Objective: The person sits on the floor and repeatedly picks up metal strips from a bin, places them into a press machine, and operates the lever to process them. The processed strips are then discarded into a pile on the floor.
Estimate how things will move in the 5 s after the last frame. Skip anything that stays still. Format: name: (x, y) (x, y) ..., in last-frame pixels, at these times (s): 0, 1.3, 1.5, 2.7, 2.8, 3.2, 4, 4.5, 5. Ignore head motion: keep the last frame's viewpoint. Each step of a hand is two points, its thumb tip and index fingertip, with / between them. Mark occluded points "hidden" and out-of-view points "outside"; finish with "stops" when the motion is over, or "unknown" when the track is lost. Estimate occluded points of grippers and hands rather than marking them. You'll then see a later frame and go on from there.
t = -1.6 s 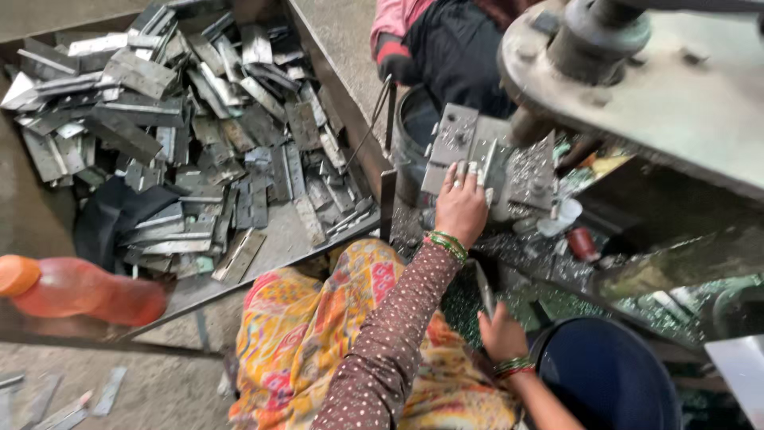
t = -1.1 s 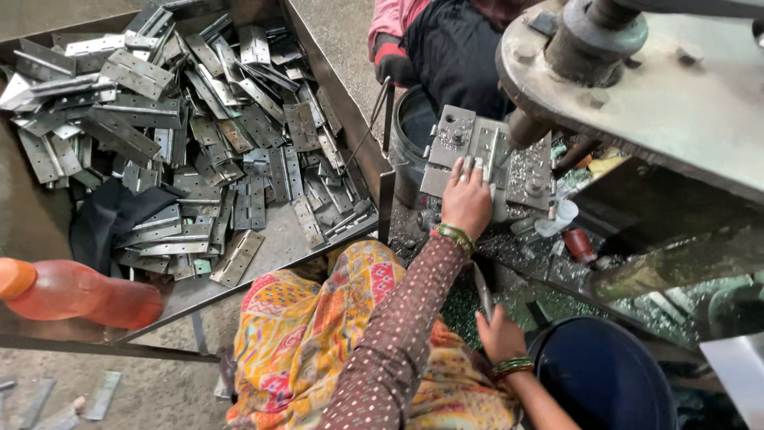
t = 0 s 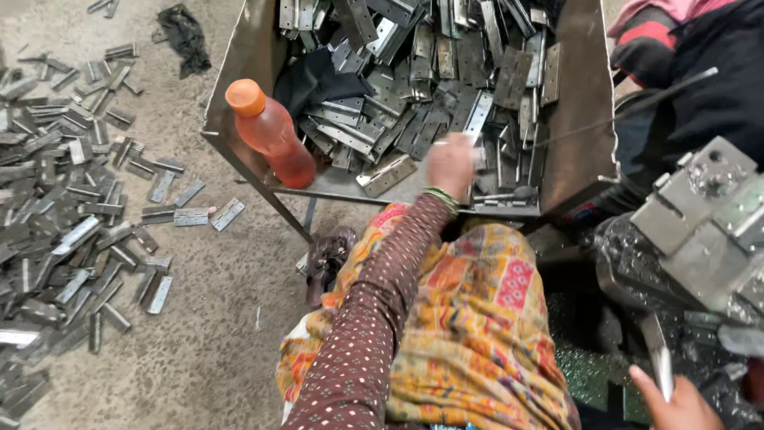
metal press lever: (654, 346) (644, 331) (643, 333) (630, 317) (633, 317) (610, 324) (621, 333) (618, 324) (650, 318)
steel hinge: (468, 155) (673, 219) (699, 250) (703, 214) (711, 212) (709, 213) (752, 190) (737, 186) (720, 214)
left hand: (468, 151)/(468, 142) (668, 244)/(670, 210) (693, 280)/(687, 248) (677, 235)/(676, 222) (679, 233)/(681, 220) (691, 238)/(687, 220) (715, 216)/(710, 207) (699, 214)/(699, 205) (681, 251)/(681, 238)
right hand: (634, 369)/(657, 390) (615, 343)/(650, 364) (614, 346)/(648, 364) (604, 338)/(637, 351) (606, 340)/(630, 356) (586, 347)/(618, 359) (599, 351)/(632, 360) (588, 348)/(610, 362) (662, 330)/(690, 339)

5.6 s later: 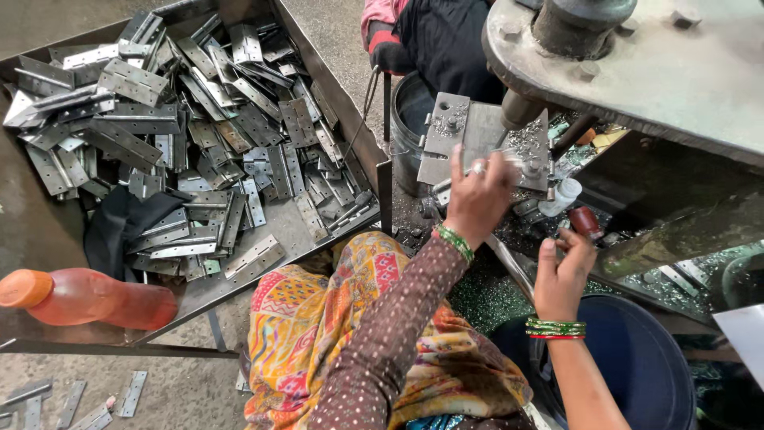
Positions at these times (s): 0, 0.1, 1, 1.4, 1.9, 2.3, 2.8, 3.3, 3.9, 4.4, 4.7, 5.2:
metal press lever: (507, 260) (507, 260) (506, 262) (489, 269) (484, 284) (494, 255) (494, 253) (500, 255) (510, 257) (527, 260) (501, 262) (494, 262)
steel hinge: (468, 179) (472, 164) (483, 173) (484, 162) (481, 160) (489, 137) stops
steel hinge: hidden hidden hidden hidden hidden hidden hidden hidden hidden (213, 234) (239, 225) (464, 171)
left hand: (503, 181)/(501, 176) (480, 194)/(480, 183) (478, 200)/(473, 192) (480, 195)/(474, 186) (474, 188)/(469, 182) (488, 169)/(483, 162) (482, 181)/(479, 175) (479, 180)/(483, 173) (399, 202)/(399, 185) (222, 242)/(212, 238) (242, 238)/(240, 230) (464, 207)/(462, 181)
right hand: (548, 243)/(562, 233) (545, 244)/(559, 233) (521, 250)/(536, 243) (482, 303)/(503, 289) (482, 309)/(503, 298) (490, 290)/(516, 283) (489, 286)/(511, 279) (495, 287)/(519, 280) (518, 283)/(538, 273) (535, 279)/(552, 266) (509, 283)/(523, 267) (489, 279)/(507, 261)

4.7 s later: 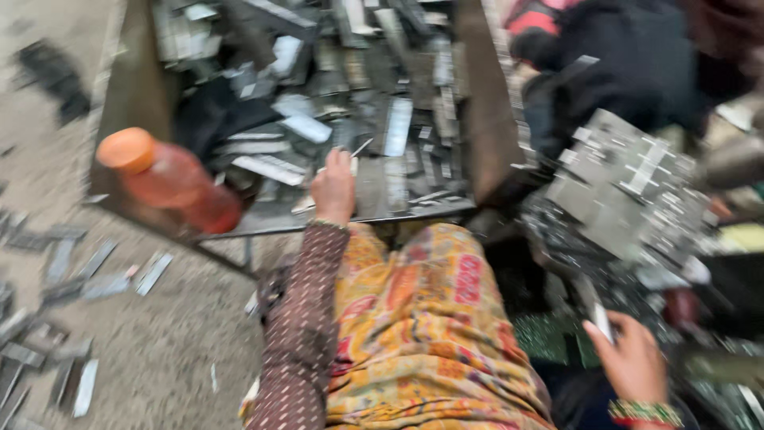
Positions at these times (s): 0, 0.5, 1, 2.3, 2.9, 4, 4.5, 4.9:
metal press lever: (593, 305) (599, 304) (602, 293) (569, 309) (564, 314) (626, 325) (626, 325) (591, 301)
steel hinge: (349, 155) (625, 200) (632, 204) (639, 180) (653, 161) (611, 193) (634, 206) (631, 199)
left hand: (346, 168)/(347, 160) (600, 238)/(613, 210) (611, 236)/(606, 223) (618, 214)/(616, 204) (622, 190)/(617, 188) (619, 228)/(614, 216) (611, 243)/(613, 218) (614, 221)/(615, 206)
right hand: (592, 328)/(612, 319) (573, 316)/(599, 306) (568, 314)/(606, 317) (548, 330)/(570, 338) (541, 329)/(560, 337) (651, 320)/(660, 318) (633, 310)/(643, 309) (564, 317)/(595, 317)

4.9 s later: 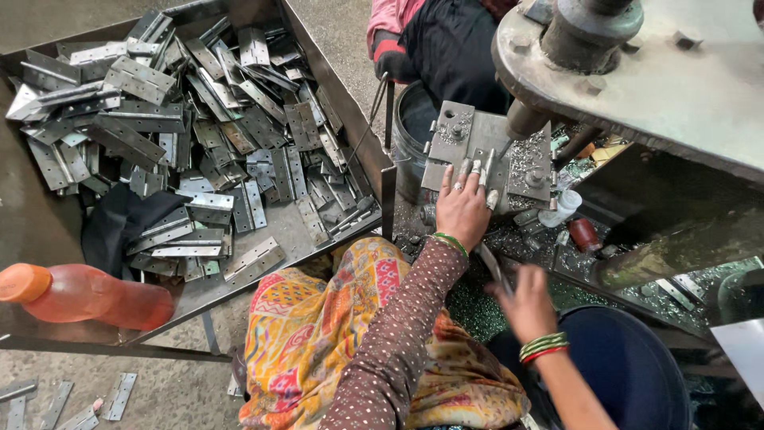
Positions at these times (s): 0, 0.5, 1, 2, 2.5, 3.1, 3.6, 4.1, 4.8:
metal press lever: (494, 269) (500, 260) (502, 266) (501, 279) (501, 281) (500, 285) (498, 281) (496, 275) (487, 290)
steel hinge: (485, 172) (488, 162) (494, 157) (491, 147) (491, 147) (491, 147) (491, 147) (491, 147) hidden
steel hinge: (209, 207) (209, 207) (209, 207) (209, 207) (189, 212) (185, 201) (468, 225) (484, 184) (485, 164)
left hand: (482, 194)/(479, 182) (481, 187)/(478, 177) (487, 190)/(484, 184) (466, 199)/(467, 193) (225, 221)/(204, 213) (207, 214)/(205, 214) (472, 252)/(473, 239) (479, 216)/(475, 199) (481, 191)/(475, 182)
right hand: (491, 291)/(516, 279) (494, 292)/(520, 283) (496, 297)/(523, 291) (502, 306)/(524, 309) unknown

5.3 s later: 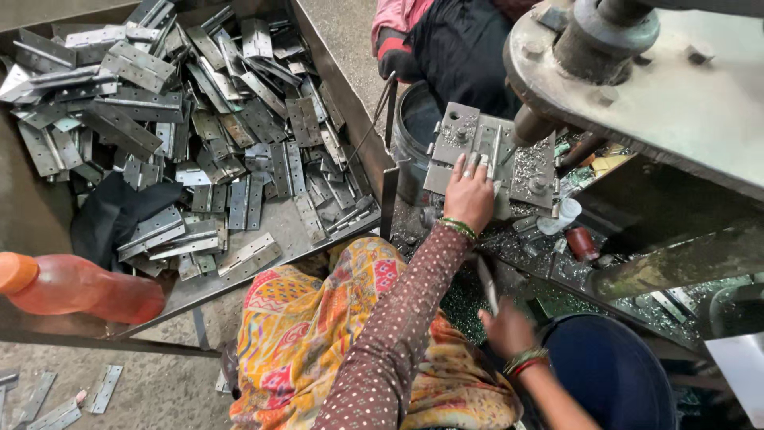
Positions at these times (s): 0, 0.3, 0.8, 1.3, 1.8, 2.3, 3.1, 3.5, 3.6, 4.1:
metal press lever: (487, 283) (494, 273) (492, 278) (516, 291) (516, 291) (498, 277) (505, 265) (493, 283) (501, 268) (496, 275)
steel hinge: (494, 152) (493, 149) (494, 140) (507, 236) (481, 184) (491, 181) (494, 161) (492, 168) (493, 160) (490, 157)
left hand: (488, 186)/(484, 180) (485, 184)/(485, 177) (490, 169)/(485, 160) (500, 248)/(500, 238) (473, 204)/(466, 190) (483, 204)/(479, 192) (496, 189)/(482, 183) (485, 201)/(480, 188) (489, 193)/(483, 180) (480, 192)/(480, 181)
right hand: (483, 308)/(507, 300) (489, 302)/(512, 300) (487, 299)/(507, 299) (547, 268)/(563, 261) (535, 273)/(550, 267) (490, 305)/(514, 288) (499, 301)/(523, 299) (487, 310)/(508, 304) (495, 301)/(518, 297) (489, 305)/(512, 299)

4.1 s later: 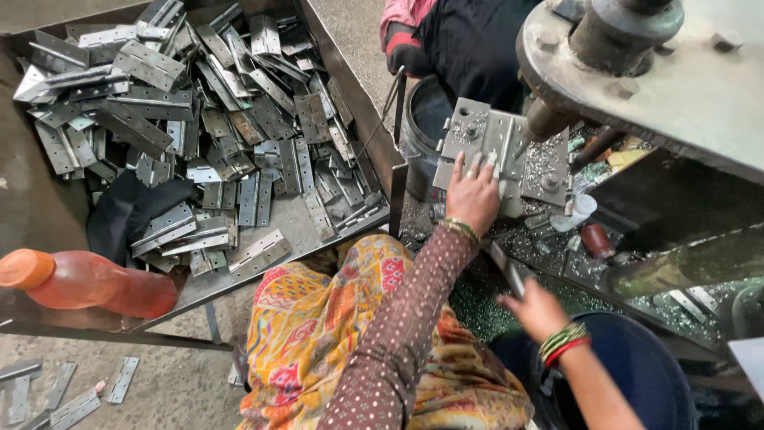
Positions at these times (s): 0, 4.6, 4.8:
steel hinge: (504, 147) (506, 129) (506, 129)
left hand: (493, 183)/(494, 172) (208, 240)/(204, 240) (221, 235)/(212, 235)
right hand: (501, 299)/(526, 293) (528, 287)/(555, 295) (520, 288)/(545, 298)

